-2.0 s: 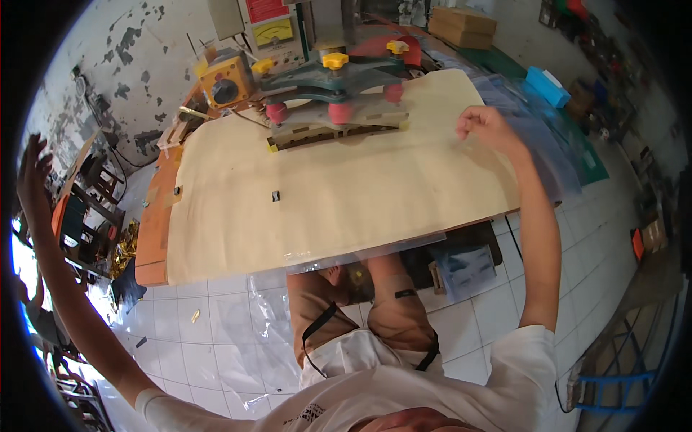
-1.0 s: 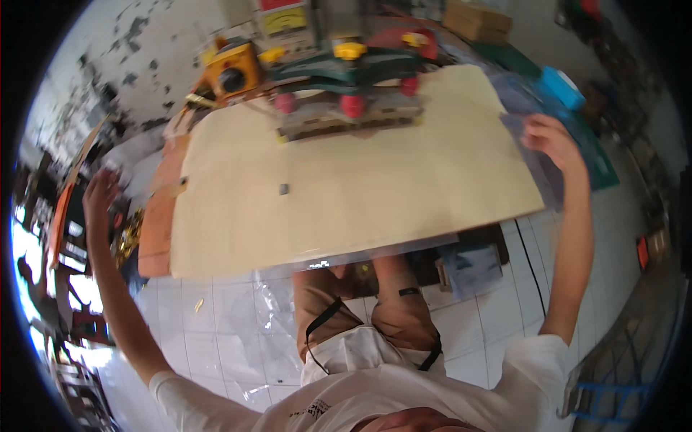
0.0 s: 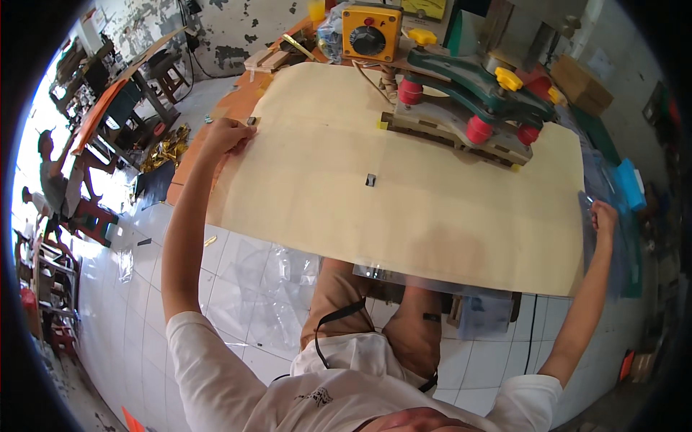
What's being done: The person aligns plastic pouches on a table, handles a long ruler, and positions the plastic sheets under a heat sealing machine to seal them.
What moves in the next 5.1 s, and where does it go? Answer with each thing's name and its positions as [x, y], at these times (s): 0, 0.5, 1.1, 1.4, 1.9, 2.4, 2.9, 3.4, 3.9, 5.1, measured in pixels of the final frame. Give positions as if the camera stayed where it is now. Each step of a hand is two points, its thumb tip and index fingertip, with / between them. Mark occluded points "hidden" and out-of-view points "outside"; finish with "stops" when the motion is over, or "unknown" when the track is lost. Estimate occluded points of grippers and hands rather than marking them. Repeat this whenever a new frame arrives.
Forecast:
long clear plastic sheet: [432, 200] [435, 203] [446, 204] [450, 205] [450, 206] [451, 205] [433, 201] [422, 190] stops
left hand: [255, 128]/[247, 138] [248, 127]/[238, 139] [248, 124]/[238, 136] [249, 125]/[239, 136] [247, 124]/[236, 137] [246, 124]/[235, 137] [249, 129]/[239, 139] [276, 155]/[270, 137] [336, 167]/[342, 141] [376, 165]/[387, 149]
right hand: [595, 204]/[593, 204] [586, 206]/[587, 201] [585, 211]/[590, 210] [588, 217]/[591, 211] [584, 240]/[593, 228] [592, 243]/[596, 238] [567, 217]/[571, 205] unknown

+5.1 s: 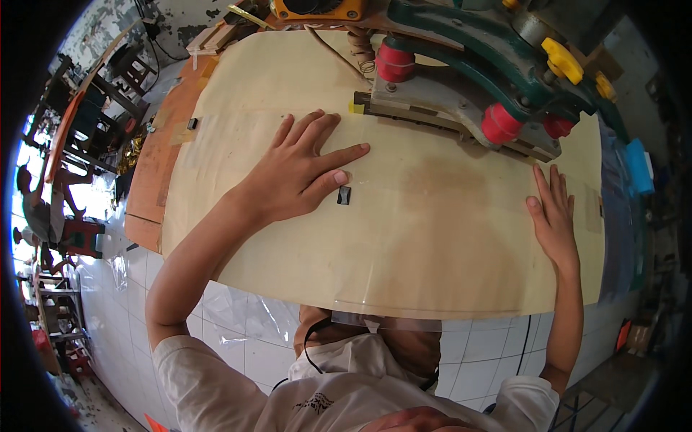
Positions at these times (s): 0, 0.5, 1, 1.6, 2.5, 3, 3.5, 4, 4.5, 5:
long clear plastic sheet: [416, 192] [418, 192] [415, 190] [414, 193] [450, 186] [447, 187] [433, 176] [434, 171] [435, 173] [413, 184]
left hand: [345, 174]/[360, 145] [345, 174]/[359, 148] [347, 170]/[361, 143] [342, 164]/[350, 139] [317, 152]/[326, 132] [317, 155]/[328, 133] [323, 155]/[330, 135] [322, 154]/[329, 133] [323, 155]/[332, 133] [328, 160]/[331, 137]

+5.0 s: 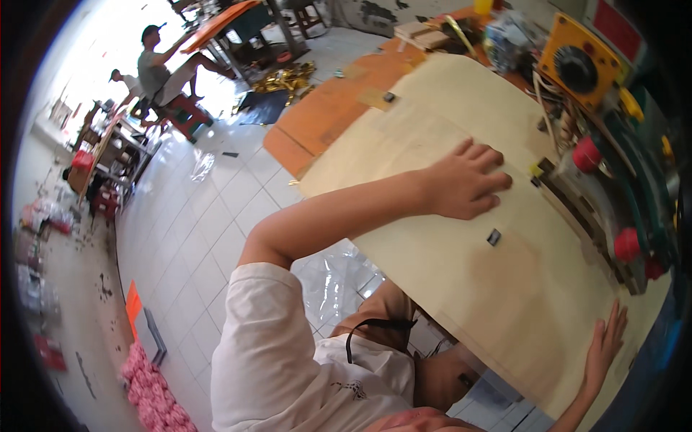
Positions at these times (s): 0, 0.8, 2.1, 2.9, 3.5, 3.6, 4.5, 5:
long clear plastic sheet: [535, 254] [548, 247] stops

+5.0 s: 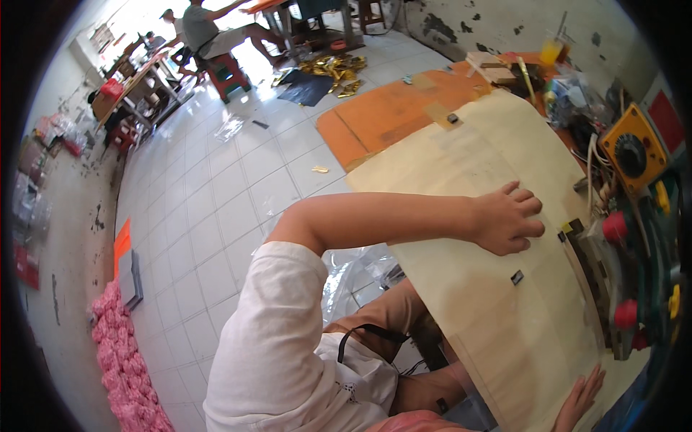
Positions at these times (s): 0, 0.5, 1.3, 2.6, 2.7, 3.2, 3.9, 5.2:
long clear plastic sheet: [548, 300] [528, 297] [525, 268] [494, 266] [494, 266] [494, 266] [494, 266] hidden
left hand: [526, 247]/[537, 235] [523, 237]/[536, 229] [521, 243]/[532, 235] [507, 228]/[515, 222] [505, 218]/[515, 208] [475, 226]/[466, 214] [329, 333]/[325, 336] [317, 345]/[307, 346]
right hand: [583, 378]/[601, 364] [574, 378]/[594, 366] [624, 385]/[627, 383] [619, 391]/[616, 394] [627, 382]/[625, 384] [648, 366]/[647, 367] [640, 361]/[643, 362] unknown

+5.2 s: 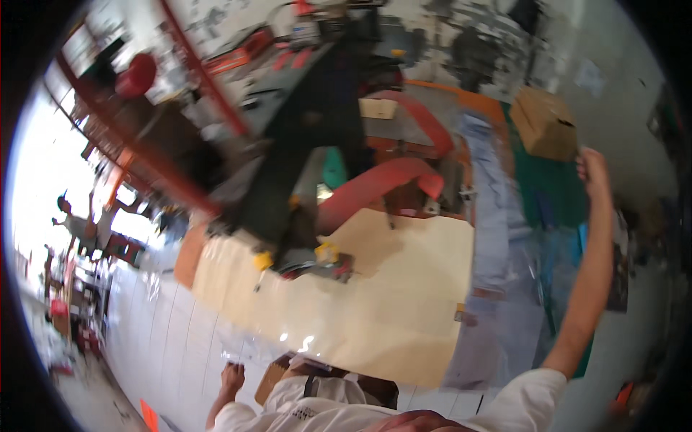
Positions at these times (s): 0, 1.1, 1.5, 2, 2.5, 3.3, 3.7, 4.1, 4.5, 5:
long steel ruler: hidden hidden [79, 258] [214, 362] [225, 380] [233, 381] [193, 353] [168, 340] [175, 335] [175, 337]
left hand: [239, 368]/[240, 372] [255, 369]/[255, 367] [247, 364]/[246, 361] [235, 360]/[243, 340] [218, 360]/[220, 357] [222, 362]/[227, 360] [181, 352]/[184, 350] [169, 342]/[173, 340] [171, 331]/[171, 331] [169, 329]/[169, 330]

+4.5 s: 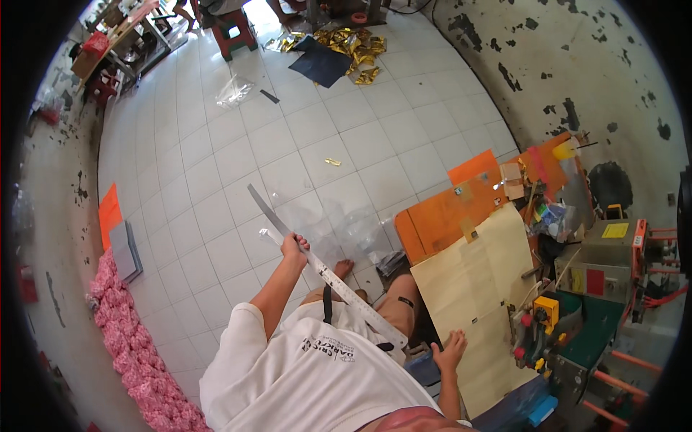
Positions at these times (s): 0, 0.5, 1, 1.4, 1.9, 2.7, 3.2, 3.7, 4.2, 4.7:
long steel ruler: [316, 262] [301, 249] [266, 257] [224, 239] [201, 230] [161, 140] [165, 96] hidden hidden hidden
left hand: [292, 232]/[294, 235] [283, 221]/[283, 223] [267, 228]/[266, 229] [232, 229]/[233, 231] [208, 221]/[211, 225] [155, 125]/[167, 123] [167, 86]/[174, 86] [182, 61]/[194, 59] [246, 245]/[248, 241] [323, 266]/[328, 265]
right hand: [435, 345]/[453, 332] [438, 339]/[453, 332] [299, 344]/[304, 329] [262, 337]/[268, 332] [238, 321]/[249, 323] [183, 195]/[190, 193] [167, 130]/[175, 127] [232, 209]/[247, 201] [262, 401]/[262, 398] [265, 353]/[264, 349]

